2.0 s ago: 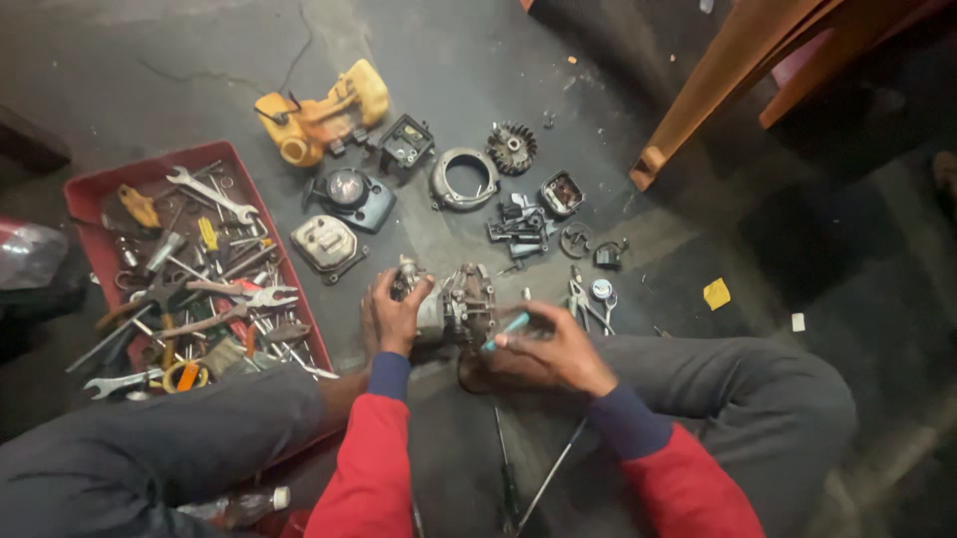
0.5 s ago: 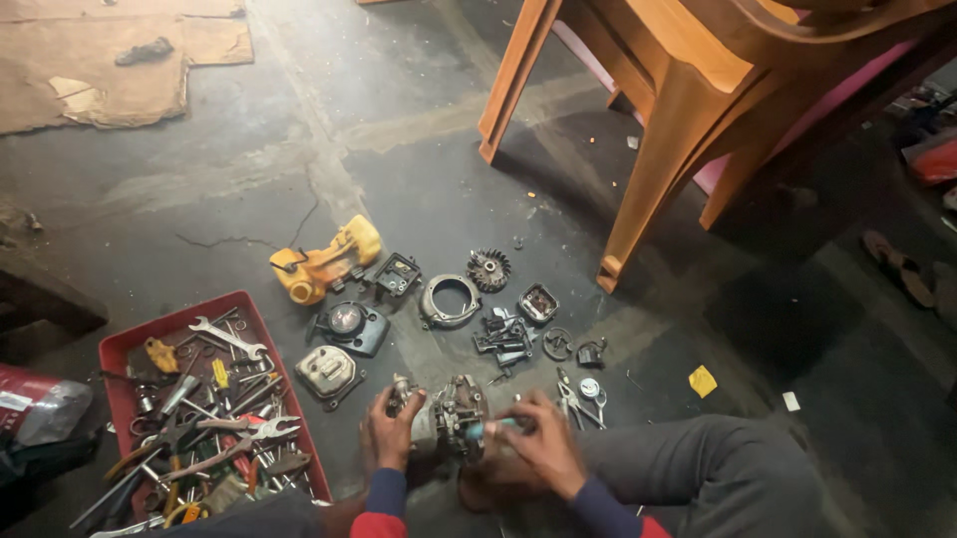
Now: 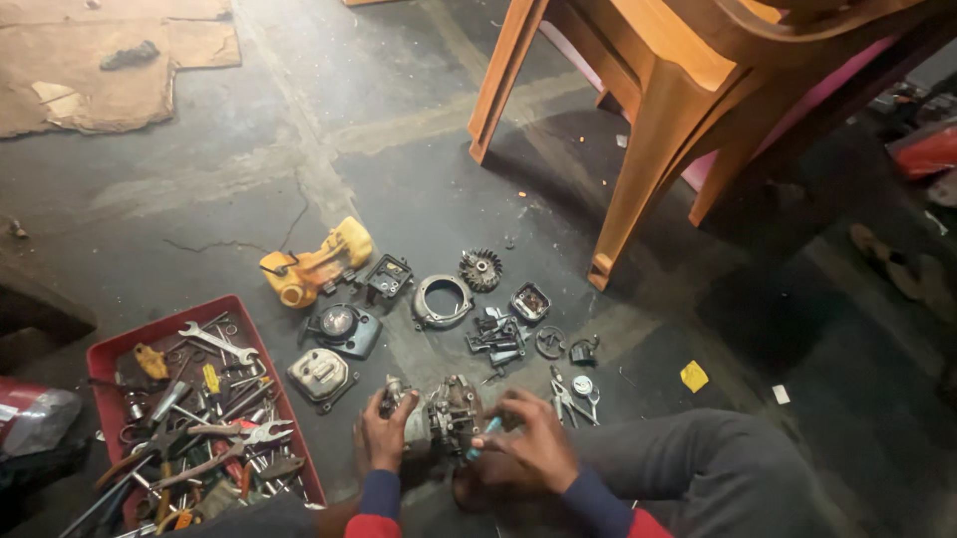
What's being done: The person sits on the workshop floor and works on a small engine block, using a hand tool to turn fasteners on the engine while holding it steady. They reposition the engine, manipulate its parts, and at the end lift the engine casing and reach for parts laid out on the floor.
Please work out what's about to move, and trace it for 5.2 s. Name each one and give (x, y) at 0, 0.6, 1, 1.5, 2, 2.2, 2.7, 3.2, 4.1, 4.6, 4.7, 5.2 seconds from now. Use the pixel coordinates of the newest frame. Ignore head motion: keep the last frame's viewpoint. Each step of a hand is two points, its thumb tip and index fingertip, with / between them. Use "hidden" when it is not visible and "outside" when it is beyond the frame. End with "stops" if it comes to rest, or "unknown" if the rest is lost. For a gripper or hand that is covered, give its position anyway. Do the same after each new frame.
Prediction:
teal T-handle wrench: (484, 435) (487, 433) (477, 443) (478, 432) (479, 422) (477, 421) (472, 419) (466, 416) (489, 398) (489, 390) stops
right hand: (478, 439)/(489, 412) (481, 447)/(477, 411) (488, 455)/(482, 418) (460, 456)/(454, 446) (461, 422)/(468, 402) (466, 446)/(448, 411) (504, 456)/(489, 440) (485, 455)/(460, 424) (508, 415)/(470, 395) (501, 411)/(461, 389) stops

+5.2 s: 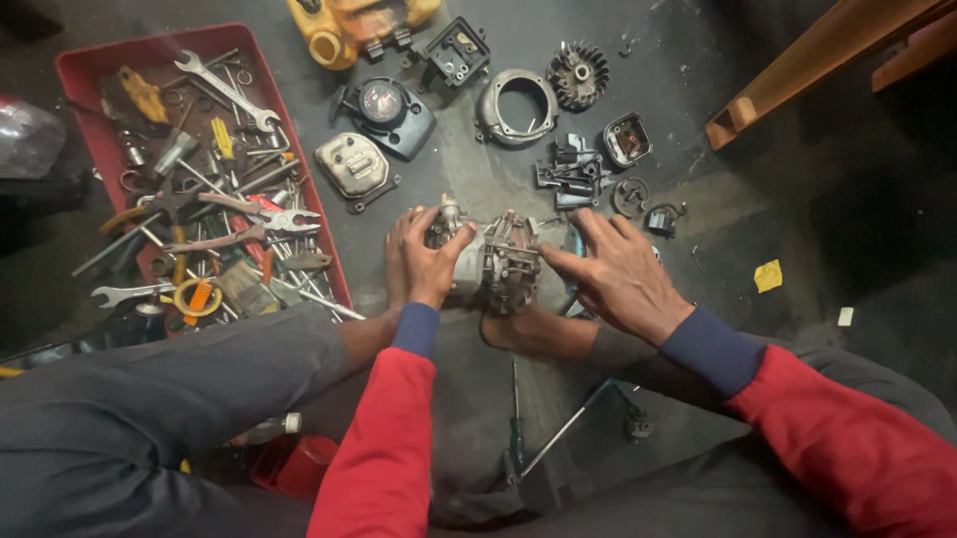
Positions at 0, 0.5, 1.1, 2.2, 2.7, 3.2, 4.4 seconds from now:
teal T-handle wrench: (574, 251) (564, 254) (567, 249) (534, 262) (530, 260) (527, 241) (540, 250)
right hand: (582, 284)/(542, 243) (572, 272)/(537, 246) (581, 269)/(535, 237) (523, 266)/(517, 236) (528, 259)/(518, 230) (533, 253)/(539, 228) (535, 251)/(530, 211)

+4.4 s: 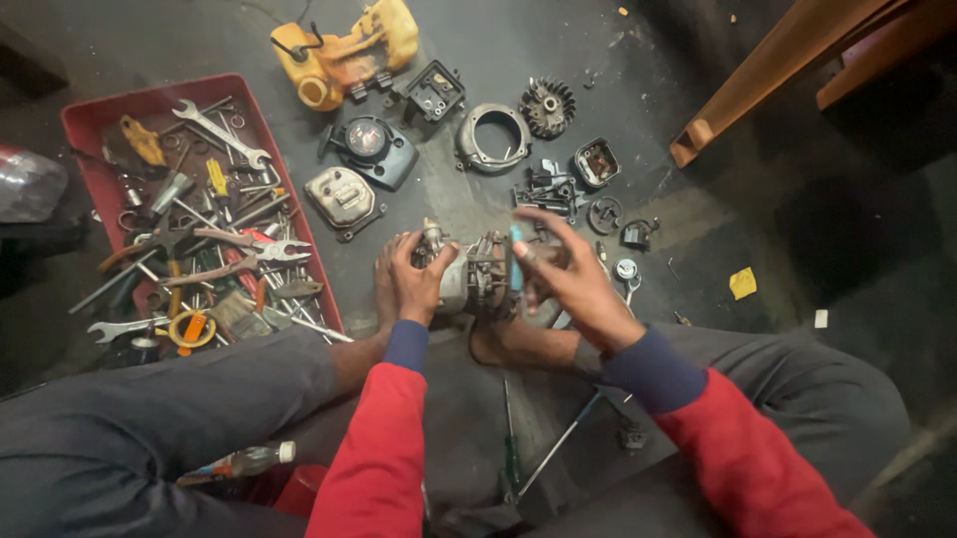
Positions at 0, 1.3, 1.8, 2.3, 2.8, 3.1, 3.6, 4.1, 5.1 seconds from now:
teal T-handle wrench: (516, 260) (516, 272) (507, 270) (500, 259) (518, 268) (506, 236) (513, 260) (508, 258) (507, 241)
right hand: (511, 261)/(505, 225) (504, 271)/(495, 242) (506, 270)/(499, 245) (511, 260)/(512, 233) (510, 254)/(504, 234) (512, 248)/(513, 223) (510, 255)/(507, 233) (503, 259)/(505, 230) (508, 255)/(519, 230)

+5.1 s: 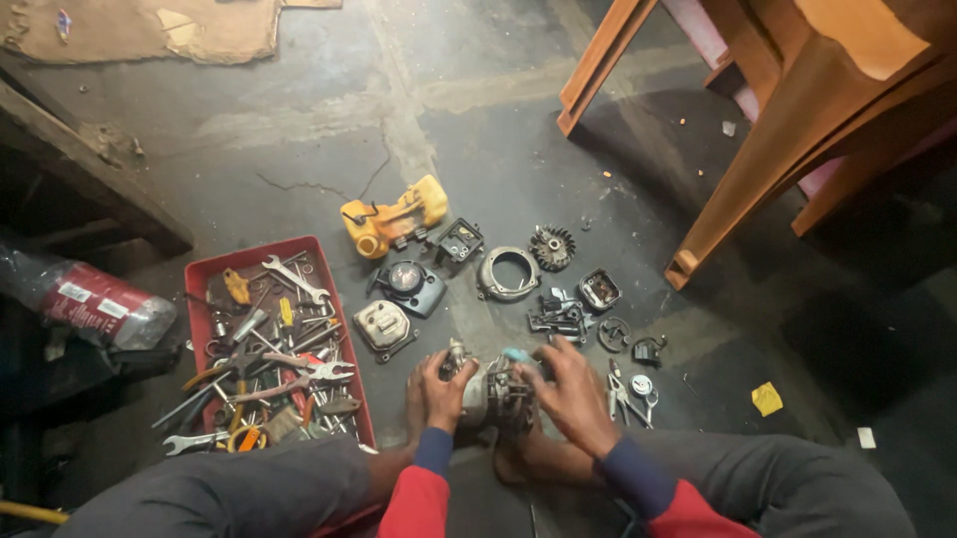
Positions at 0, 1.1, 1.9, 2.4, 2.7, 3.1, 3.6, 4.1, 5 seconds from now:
teal T-handle wrench: (517, 359) (520, 371) (518, 380) (516, 372) (519, 383) (515, 379) (512, 384) hidden hidden
right hand: (519, 371)/(528, 349) (512, 375)/(517, 354) (515, 374)/(513, 354) (518, 372)/(519, 348) (509, 380)/(509, 356) (509, 375)/(510, 351) (511, 394)/(511, 366) (504, 398)/(512, 373) (483, 394)/(473, 361)

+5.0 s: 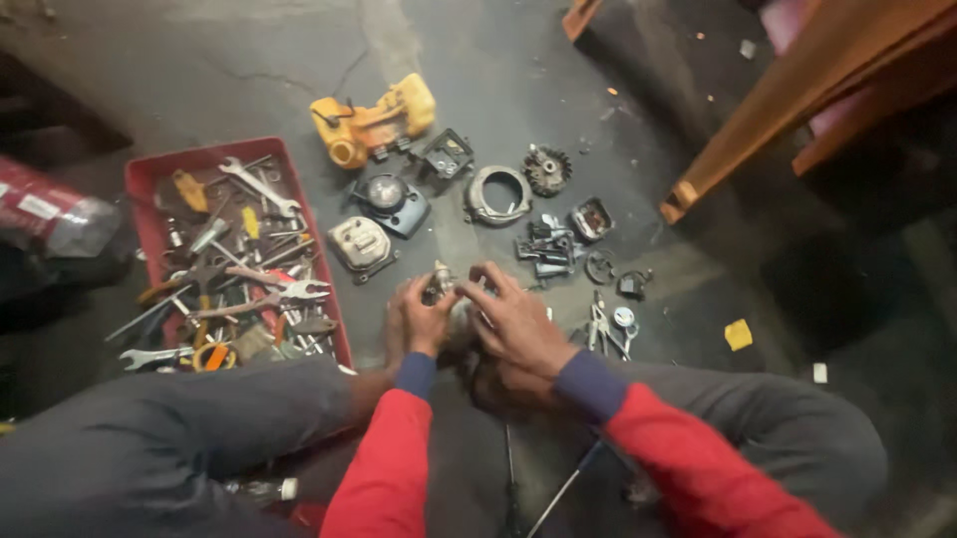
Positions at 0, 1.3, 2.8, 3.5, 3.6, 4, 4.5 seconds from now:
right hand: (470, 317)/(460, 282) (498, 336)/(496, 326) (528, 341)/(519, 321) (511, 369)/(512, 347) (511, 369)/(510, 346) (509, 360)/(511, 347) (509, 365)/(506, 353)

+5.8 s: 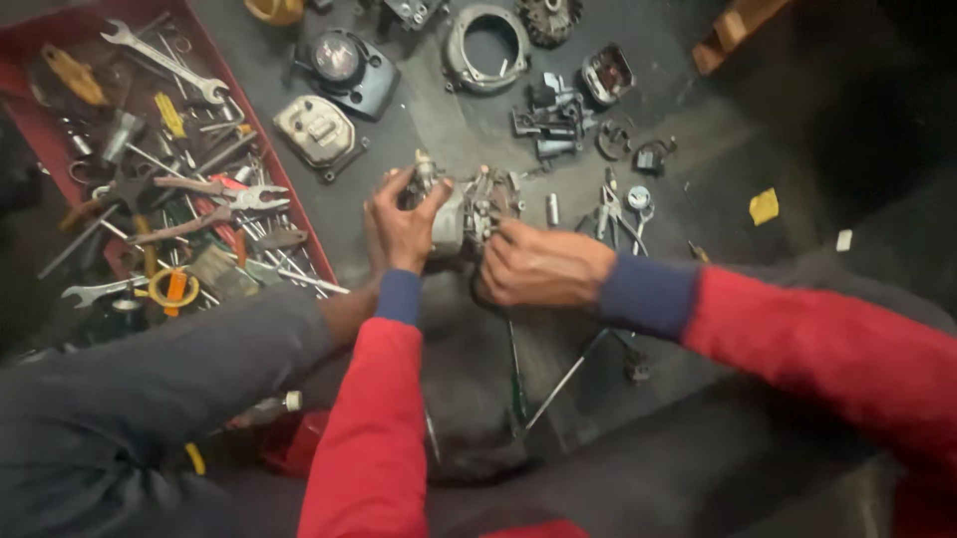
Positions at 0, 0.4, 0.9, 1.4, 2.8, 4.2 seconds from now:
teal T-handle wrench: hidden (527, 212) (528, 206) (548, 221) (525, 210) (543, 260)
right hand: (509, 271)/(505, 254) (563, 238)/(546, 217) (564, 234)/(542, 208) (557, 237)/(547, 219) (523, 205)/(519, 183) (544, 284)/(538, 257)

